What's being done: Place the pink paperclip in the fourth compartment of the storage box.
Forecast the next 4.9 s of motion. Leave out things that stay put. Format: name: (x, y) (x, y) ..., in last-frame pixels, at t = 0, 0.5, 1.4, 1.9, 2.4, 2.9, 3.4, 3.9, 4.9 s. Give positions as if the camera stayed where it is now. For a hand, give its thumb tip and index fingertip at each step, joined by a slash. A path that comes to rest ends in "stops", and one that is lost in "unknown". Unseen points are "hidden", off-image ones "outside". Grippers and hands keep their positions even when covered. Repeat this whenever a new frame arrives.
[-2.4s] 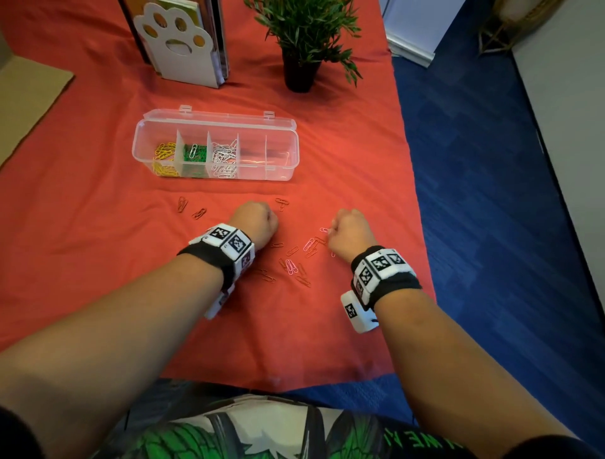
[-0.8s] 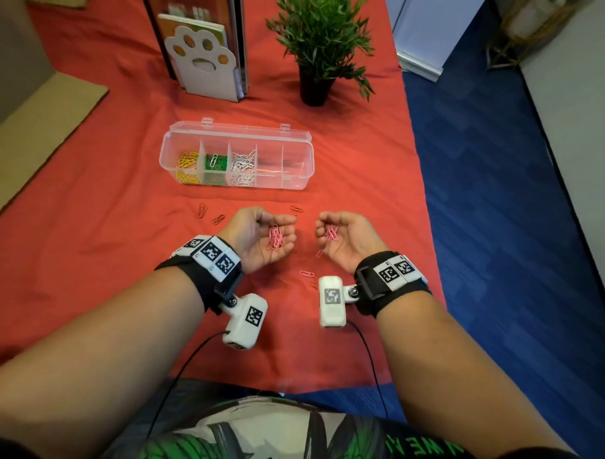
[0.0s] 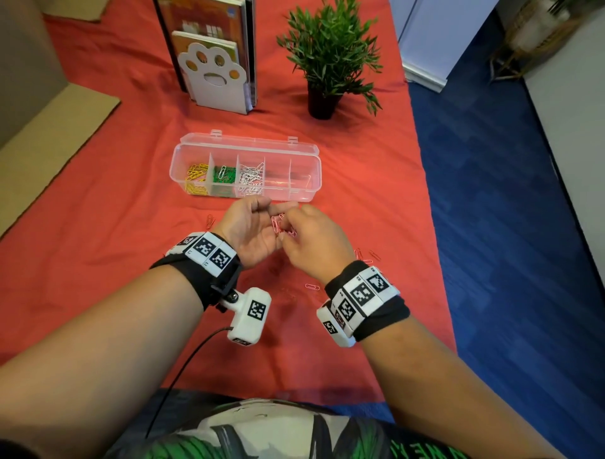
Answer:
bunch of pink paperclips: (279, 223) (281, 232) (277, 180) stops
left hand: (271, 202)/(299, 209) (275, 213)/(294, 216) (243, 194)/(247, 182) (232, 236)/(237, 227) (312, 261)/(313, 257) (330, 260)/(328, 257) (317, 258)/(320, 251) (321, 259)/(314, 255) (311, 279)/(308, 278)
right hand: (282, 235)/(283, 225) (302, 216)/(300, 219) (309, 188)/(298, 179) (306, 180)/(292, 168) (372, 269)/(368, 275) (362, 281)/(359, 266) (369, 266)/(372, 259) (365, 262)/(359, 257) (363, 253)/(362, 247)

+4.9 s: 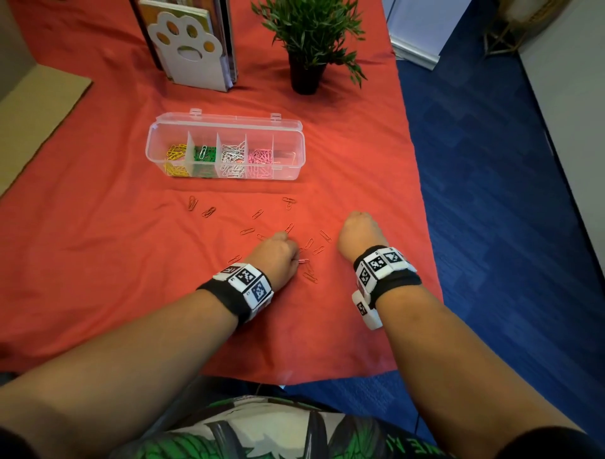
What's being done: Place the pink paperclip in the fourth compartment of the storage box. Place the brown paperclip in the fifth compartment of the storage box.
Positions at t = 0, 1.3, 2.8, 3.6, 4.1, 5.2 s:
left hand: (297, 257)/(295, 256) (185, 190)/(193, 181) (162, 163)/(164, 164) (163, 164)/(165, 166) (188, 197)/(188, 191) (185, 201)/(192, 196)
right hand: (351, 228)/(350, 223) (280, 146)/(253, 132) (202, 157)/(193, 165) (247, 138)/(230, 132) (274, 198)/(264, 197) (296, 204)/(286, 200)

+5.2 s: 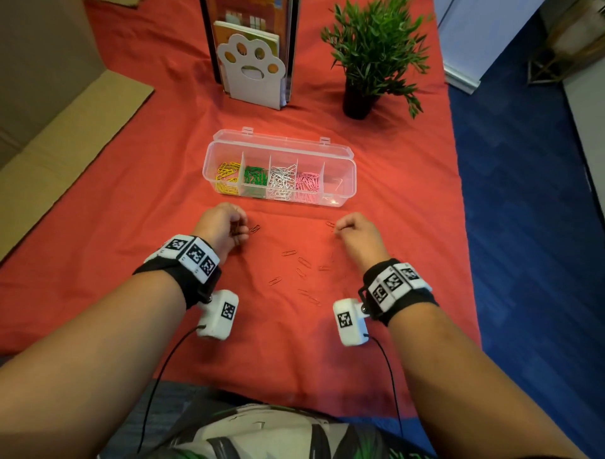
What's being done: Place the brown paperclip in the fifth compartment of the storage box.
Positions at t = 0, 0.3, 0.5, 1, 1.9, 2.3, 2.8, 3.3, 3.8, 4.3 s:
bunch of brown paperclips: (253, 229) (256, 230) (257, 230) (261, 247) (275, 256) (282, 261) (282, 265) (283, 269) (283, 273) hidden
left hand: (235, 219)/(245, 216) (262, 227)/(253, 226) (258, 231)/(251, 228) (266, 232)/(264, 231) (292, 252)/(286, 247) (286, 248)/(292, 254) (280, 278)/(267, 272) (276, 277)/(269, 274) (293, 255)/(296, 267) (304, 268)/(299, 261)
right hand: (342, 232)/(333, 228) (337, 225)/(337, 224) (337, 229)/(336, 217) (353, 242)/(345, 229) (344, 240)/(337, 235) (339, 247)/(337, 250) (336, 254)/(329, 250) (326, 267)/(325, 267) (341, 266)/(333, 264) (371, 264)/(368, 266)

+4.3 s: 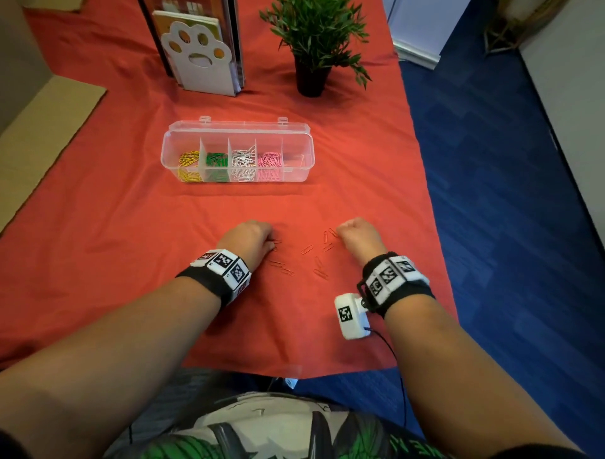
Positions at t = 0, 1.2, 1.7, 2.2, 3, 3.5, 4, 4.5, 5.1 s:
bunch of brown paperclips: hidden hidden hidden hidden hidden (277, 249) hidden hidden (294, 167)
left hand: (274, 242)/(269, 236) (280, 229)/(268, 242) (278, 234)/(281, 244) (291, 267)/(276, 256) (298, 255)/(290, 257) (289, 239)/(289, 245) (359, 225)/(357, 223) (359, 220)/(351, 218) (304, 154)/(312, 152)
right hand: (338, 229)/(336, 232) (332, 252)/(329, 242) (337, 244)/(333, 236) (317, 268)/(323, 257) (312, 241)/(310, 241) (327, 239)/(324, 238) (384, 225)/(380, 226) (380, 231)/(378, 230) (345, 207)/(334, 203)

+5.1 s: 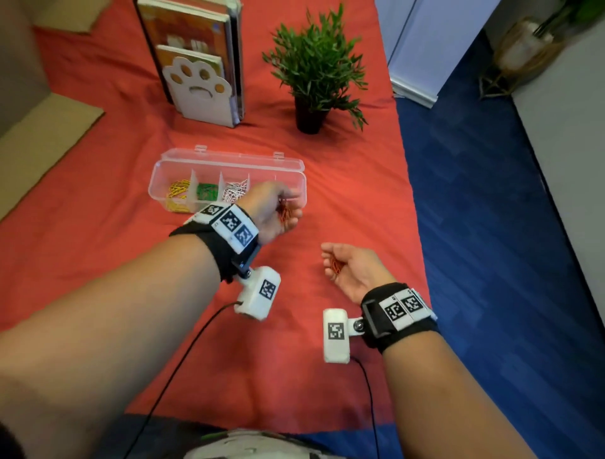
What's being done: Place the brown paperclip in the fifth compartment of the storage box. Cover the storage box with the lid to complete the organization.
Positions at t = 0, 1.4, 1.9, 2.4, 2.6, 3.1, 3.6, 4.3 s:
clear plastic storage box with hinged lid: (228, 184) (231, 204) (233, 211) (234, 213) (232, 209) (225, 214) (231, 213) (233, 213)
bunch of brown paperclips: (284, 210) (284, 214) (284, 220) (285, 223) (286, 221) hidden hidden hidden
left hand: (294, 197)/(303, 197) (166, 203)/(161, 183) (153, 222)/(148, 188) (164, 224)/(150, 189) (166, 199)/(156, 198) (165, 201)/(156, 191) (168, 210)/(156, 191) (169, 209)/(155, 197)
right hand: (334, 251)/(322, 247) (303, 207)/(300, 189) (305, 226)/(307, 188) (306, 214)/(310, 184) (307, 213)/(302, 184) (269, 245)/(276, 205) (270, 239)/(273, 202) (181, 231)/(192, 189)

